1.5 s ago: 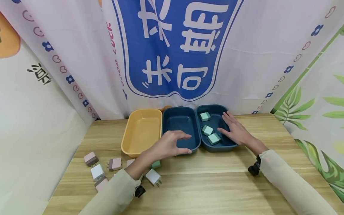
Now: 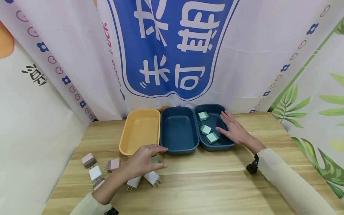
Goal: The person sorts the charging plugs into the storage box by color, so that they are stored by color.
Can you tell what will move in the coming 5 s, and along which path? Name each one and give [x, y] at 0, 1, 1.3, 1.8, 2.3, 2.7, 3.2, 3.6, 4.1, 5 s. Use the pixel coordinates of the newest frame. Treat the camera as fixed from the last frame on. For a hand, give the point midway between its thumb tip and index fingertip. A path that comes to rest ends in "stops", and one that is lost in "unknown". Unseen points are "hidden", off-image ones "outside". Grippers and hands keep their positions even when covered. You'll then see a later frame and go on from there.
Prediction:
green charging plug: [155, 161] [155, 161] [155, 163] [156, 164] [160, 165] [164, 166] [166, 166] [170, 165] [177, 157] [186, 138]
left hand: [163, 158] [155, 166] [154, 165] [155, 164] [158, 165] [163, 166] [165, 166] [171, 165] [176, 157] [185, 137]

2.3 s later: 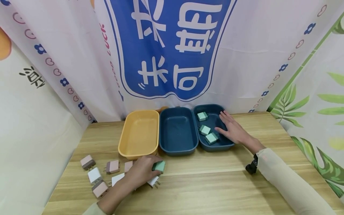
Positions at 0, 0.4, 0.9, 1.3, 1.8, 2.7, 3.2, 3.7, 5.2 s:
green charging plug: [159, 167] [163, 167] [165, 168] [169, 166] [176, 158] [185, 138] [190, 132] [198, 126] [206, 116]
left hand: [158, 166] [162, 167] [165, 167] [170, 166] [175, 158] [184, 138] [189, 131] [197, 126] [203, 114]

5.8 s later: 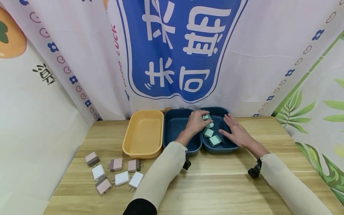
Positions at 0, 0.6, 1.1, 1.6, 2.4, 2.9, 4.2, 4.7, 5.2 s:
left hand: [206, 116] [204, 117] [195, 120] [187, 125] [169, 140] [158, 156] [150, 176] stops
right hand: [217, 124] [216, 124] [216, 124] [208, 125] [189, 132] [187, 132] unknown

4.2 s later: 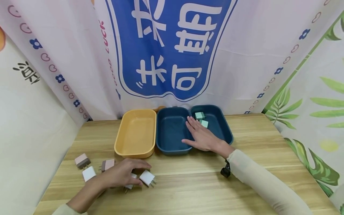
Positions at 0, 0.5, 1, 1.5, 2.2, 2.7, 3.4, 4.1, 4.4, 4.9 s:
white charging plug: [147, 177] [147, 177] [147, 177] [148, 178] [149, 178] [151, 176] [156, 166] [161, 150] [161, 143] [164, 134]
left hand: [143, 176] [144, 178] [144, 178] [144, 179] [145, 178] [148, 176] [152, 166] [156, 151] [157, 144] [160, 135]

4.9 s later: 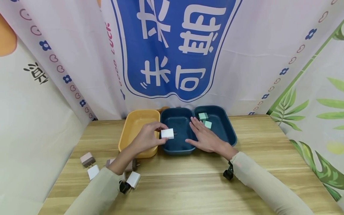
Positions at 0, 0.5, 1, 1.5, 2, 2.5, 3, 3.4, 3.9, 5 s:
white charging plug: [167, 134] [171, 125] [173, 121] [175, 120] [174, 121] [175, 124] [173, 128] stops
left hand: [163, 135] [167, 126] [169, 121] [171, 120] [170, 121] [171, 121] [171, 121] [169, 122] [168, 124] [159, 137]

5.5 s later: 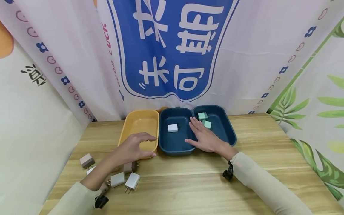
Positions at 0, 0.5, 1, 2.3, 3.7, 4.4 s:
white charging plug: [133, 180] [133, 180] [133, 180] [133, 181] [137, 181] [145, 178]
left hand: [152, 147] [146, 158] [140, 169] [131, 181] [136, 182] [145, 178]

